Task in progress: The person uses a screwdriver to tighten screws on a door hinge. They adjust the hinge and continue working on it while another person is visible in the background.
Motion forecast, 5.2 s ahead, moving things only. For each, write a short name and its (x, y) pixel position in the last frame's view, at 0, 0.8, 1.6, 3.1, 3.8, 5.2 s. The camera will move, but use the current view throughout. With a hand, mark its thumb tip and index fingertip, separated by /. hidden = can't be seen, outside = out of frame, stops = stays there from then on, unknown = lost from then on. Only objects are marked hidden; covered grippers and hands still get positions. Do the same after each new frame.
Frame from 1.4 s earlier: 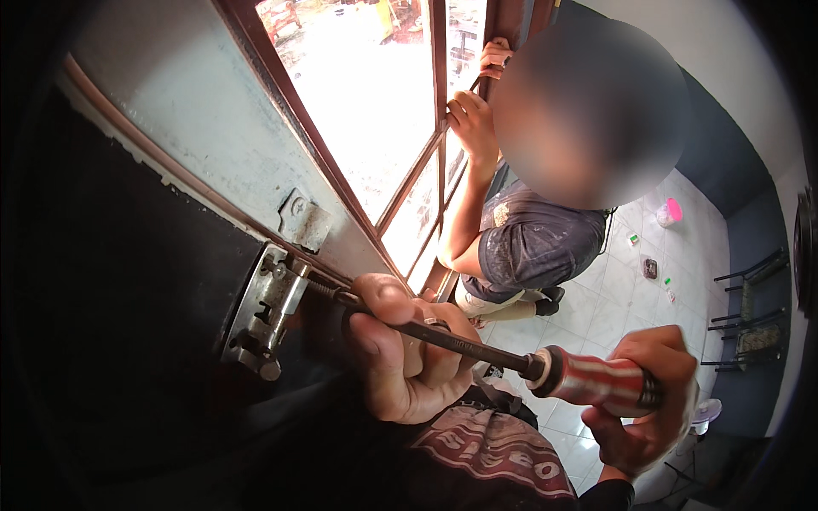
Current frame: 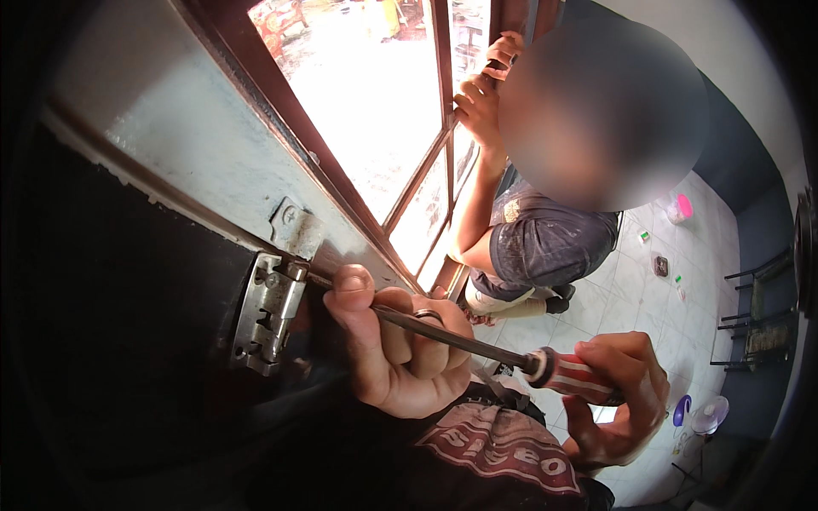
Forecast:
red-handled screwdriver: (527, 363) (587, 286) (512, 348) (456, 217) (155, 80) hidden
metal slide bolt latch: (267, 313) (267, 313) (267, 313) (267, 313) (104, 150) (125, 232)
left hand: (309, 312)/(332, 270) (405, 285)/(441, 304) (364, 276)/(407, 238) (312, 215)/(382, 168) (100, 152)/(132, 64) (112, 254)/(160, 148)
right hand: (557, 389)/(587, 345) (620, 370)/(616, 289) (544, 439)/(575, 327) (545, 368)/(630, 195) unknown

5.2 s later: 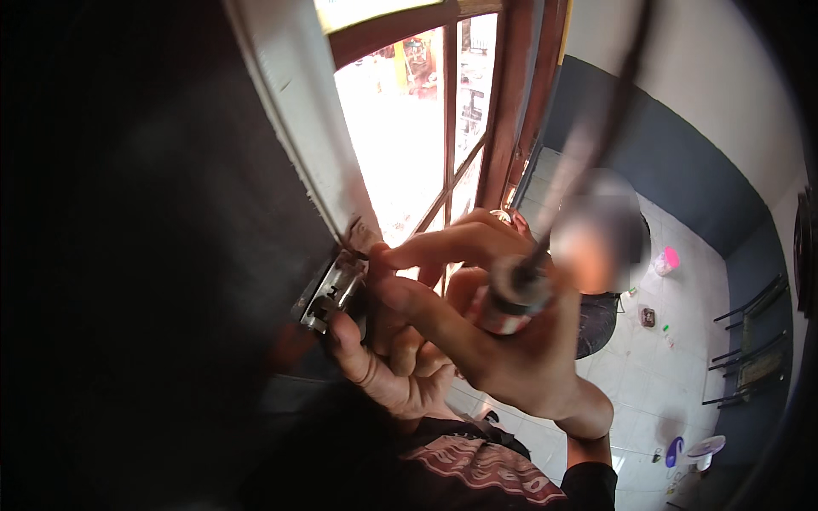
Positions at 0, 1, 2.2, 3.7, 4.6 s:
red-handled screwdriver: (537, 255) (459, 261) (325, 196) (481, 252) (505, 365)
metal slide bolt latch: (332, 291) (338, 257) (300, 186) hidden hidden
dark paneled door: (192, 319) (192, 319) (192, 319) (192, 319) (416, 492)
left hand: (322, 306)/(376, 240) (334, 279)/(375, 225) (304, 180)/(330, 171) (406, 351)/(403, 342) (479, 428)/(486, 436)
right hand: (396, 304)/(402, 262) (432, 284)/(430, 264) (364, 190)/(334, 153) (471, 272)/(465, 276) (520, 377)/(502, 371)

